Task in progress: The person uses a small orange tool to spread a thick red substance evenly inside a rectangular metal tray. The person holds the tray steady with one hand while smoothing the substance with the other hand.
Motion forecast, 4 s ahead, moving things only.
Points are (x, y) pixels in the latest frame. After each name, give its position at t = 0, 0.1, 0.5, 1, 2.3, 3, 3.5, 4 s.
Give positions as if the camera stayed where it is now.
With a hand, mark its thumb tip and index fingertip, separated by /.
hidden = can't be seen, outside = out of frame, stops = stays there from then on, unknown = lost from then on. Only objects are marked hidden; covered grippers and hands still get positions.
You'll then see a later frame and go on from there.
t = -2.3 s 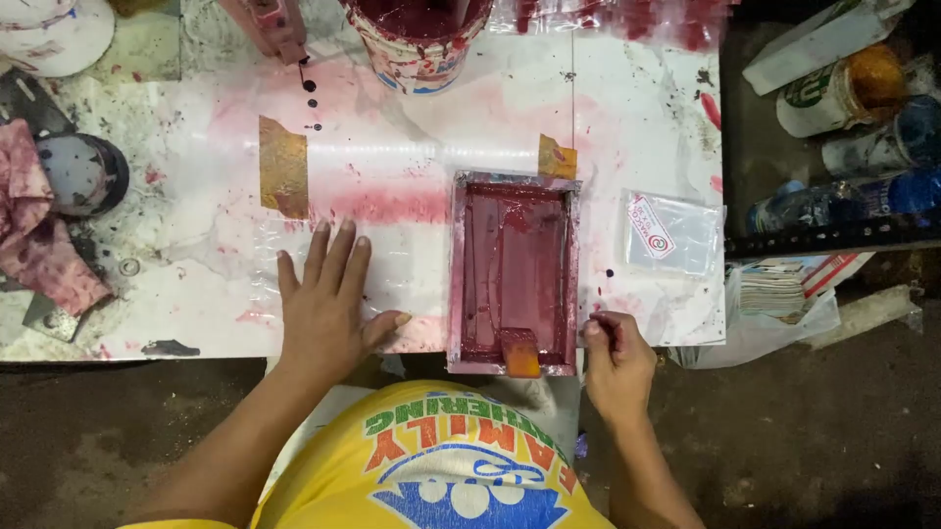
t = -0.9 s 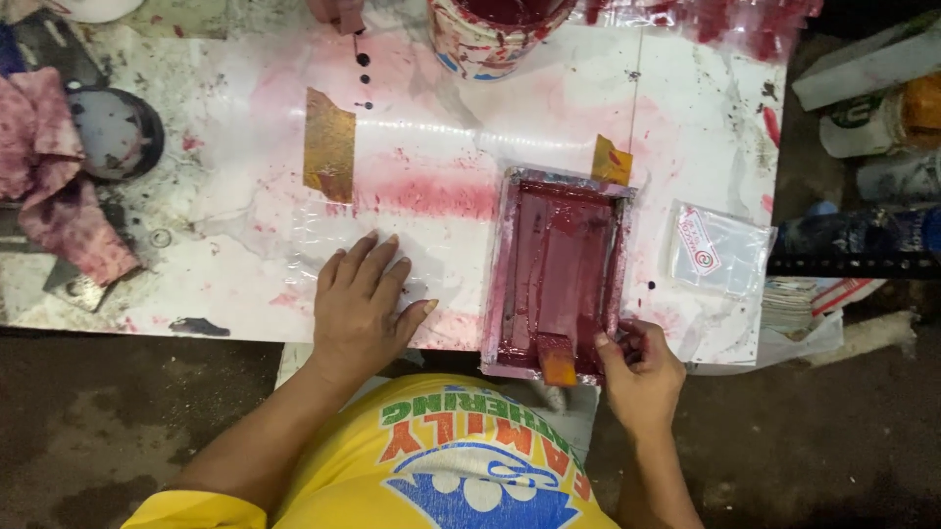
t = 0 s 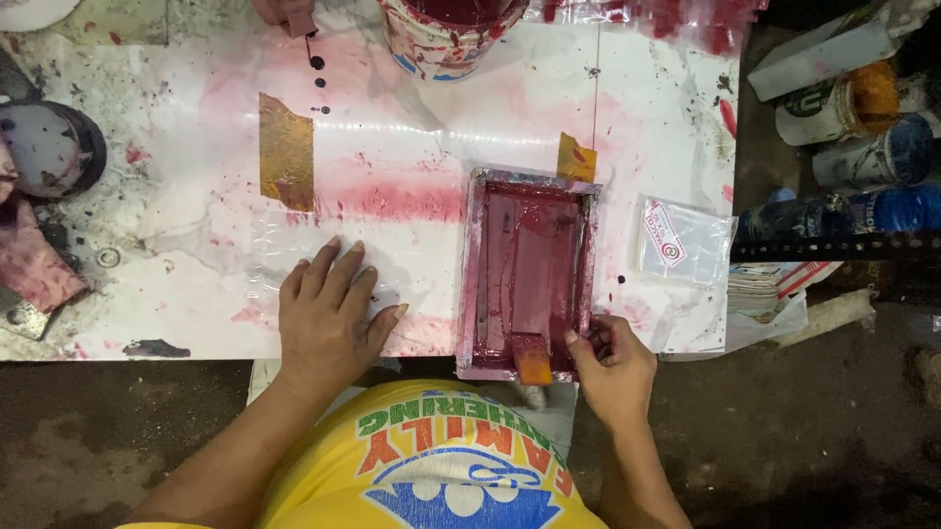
rectangular metal tray with red ink: (529, 275) (529, 275) (529, 274) (528, 276) (659, 269) (510, 271) (493, 260) (472, 270)
small orange squeegee: (532, 360) (532, 360) (532, 360) (532, 360) (643, 380) (512, 387) (484, 386) (465, 388)
left hand: (403, 300)/(376, 271) (402, 300)/(377, 271) (401, 300)/(376, 271) (401, 299)/(376, 271) (400, 304)/(370, 276) (441, 389)/(428, 339) (405, 338)/(400, 317) (392, 344)/(387, 324)
right hand: (575, 333)/(590, 326) (575, 336)/(590, 327) (575, 339)/(591, 328) (571, 337)/(589, 332) (673, 348)/(674, 348) (562, 333)/(570, 331) (546, 343)/(555, 335) (528, 362)/(532, 340)

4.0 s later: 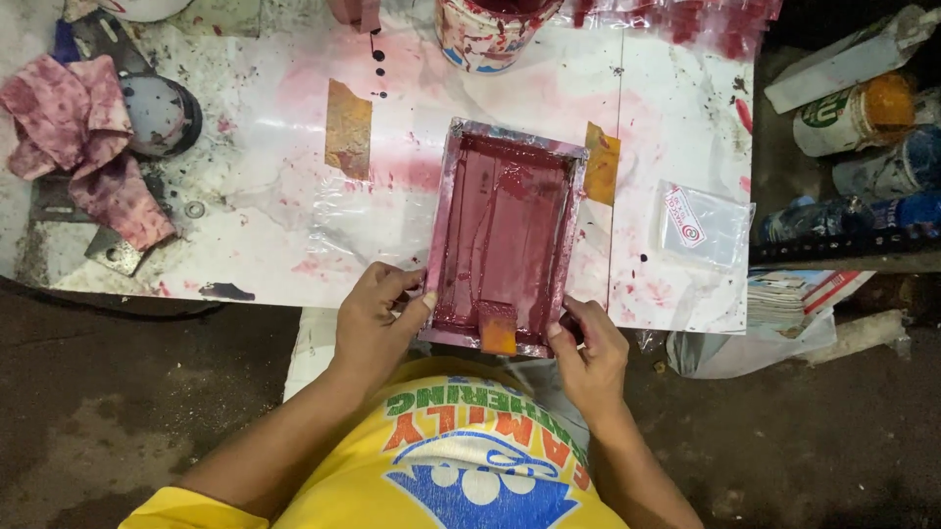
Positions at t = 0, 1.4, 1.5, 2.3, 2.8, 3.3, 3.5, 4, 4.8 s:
rectangular metal tray with red ink: (504, 237) (489, 245) (489, 247) (490, 249) (479, 245) (486, 245) (487, 244) stops
left hand: (430, 296)/(426, 281) (419, 302)/(411, 288) (423, 304)/(414, 289) (425, 302)/(420, 291) (413, 295)/(408, 290) (422, 301)/(415, 288) (423, 301)/(414, 289) (423, 302)/(419, 282) (422, 302)/(421, 277)
right hand: (554, 317)/(557, 300) (538, 329)/(543, 302) (542, 327)/(547, 301) (543, 328)/(543, 301) (533, 323)/(537, 299) (541, 324)/(543, 299) (542, 323)/(544, 298) (542, 327)/(547, 297) (544, 326)/(550, 293)

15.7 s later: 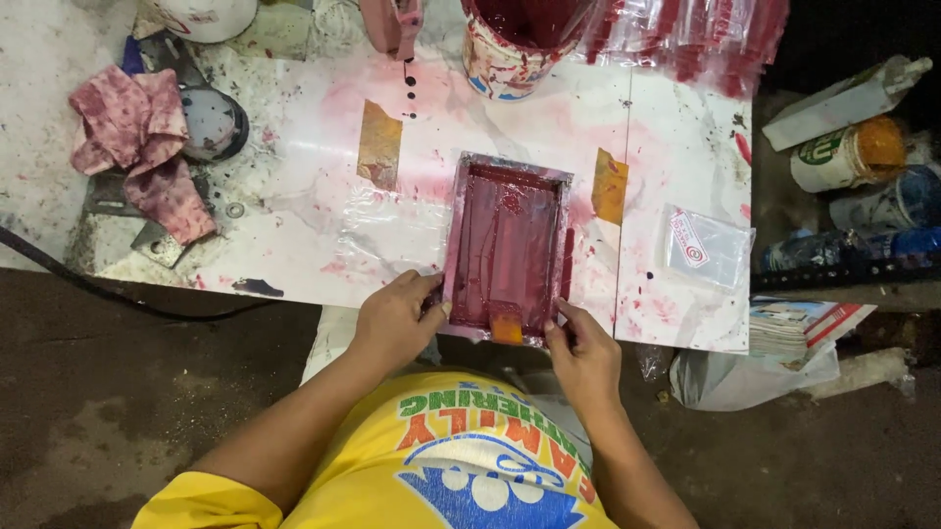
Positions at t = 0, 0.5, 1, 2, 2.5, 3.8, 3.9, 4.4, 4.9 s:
left hand: (441, 303)/(440, 280) (449, 306)/(443, 275) (447, 307)/(442, 275) (444, 305)/(439, 271) (442, 293)/(439, 265) (419, 261)/(379, 208) (410, 259)/(374, 208) (402, 257)/(366, 207) (410, 255)/(373, 207)
right hand: (553, 325)/(558, 304) (555, 327)/(564, 304) (554, 332)/(565, 310) (554, 321)/(556, 309) (540, 337)/(546, 319) (616, 282)/(654, 248) stops

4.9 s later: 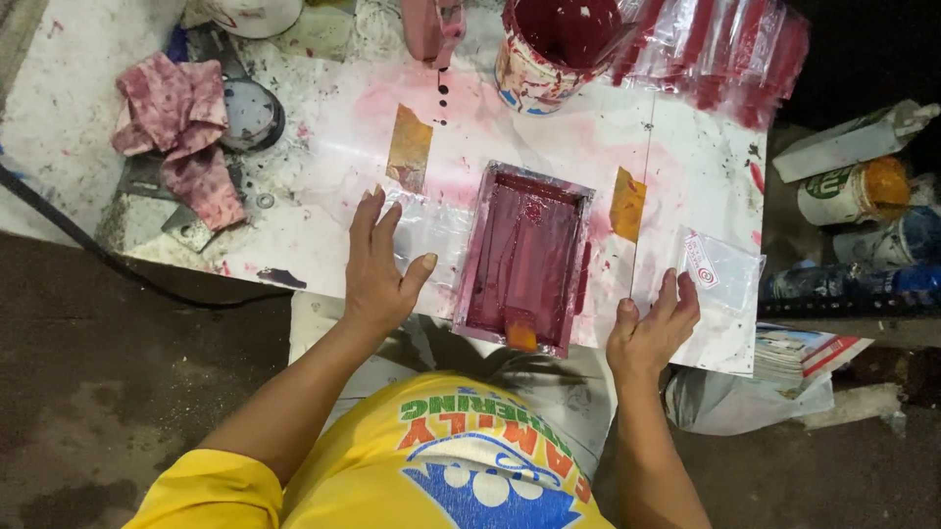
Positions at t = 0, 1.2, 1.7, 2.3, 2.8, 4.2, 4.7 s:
left hand: (432, 257)/(399, 208) (468, 276)/(455, 229) (442, 250)/(433, 248) (475, 294)/(466, 260) (460, 287)/(451, 240) (414, 247)/(391, 224) (490, 321)/(473, 250)
right hand: (627, 299)/(671, 271) (637, 301)/(663, 278) (630, 306)/(631, 297) (576, 316)/(580, 304) (583, 312)/(587, 299) (600, 303)/(597, 291) (524, 359)/(525, 328)

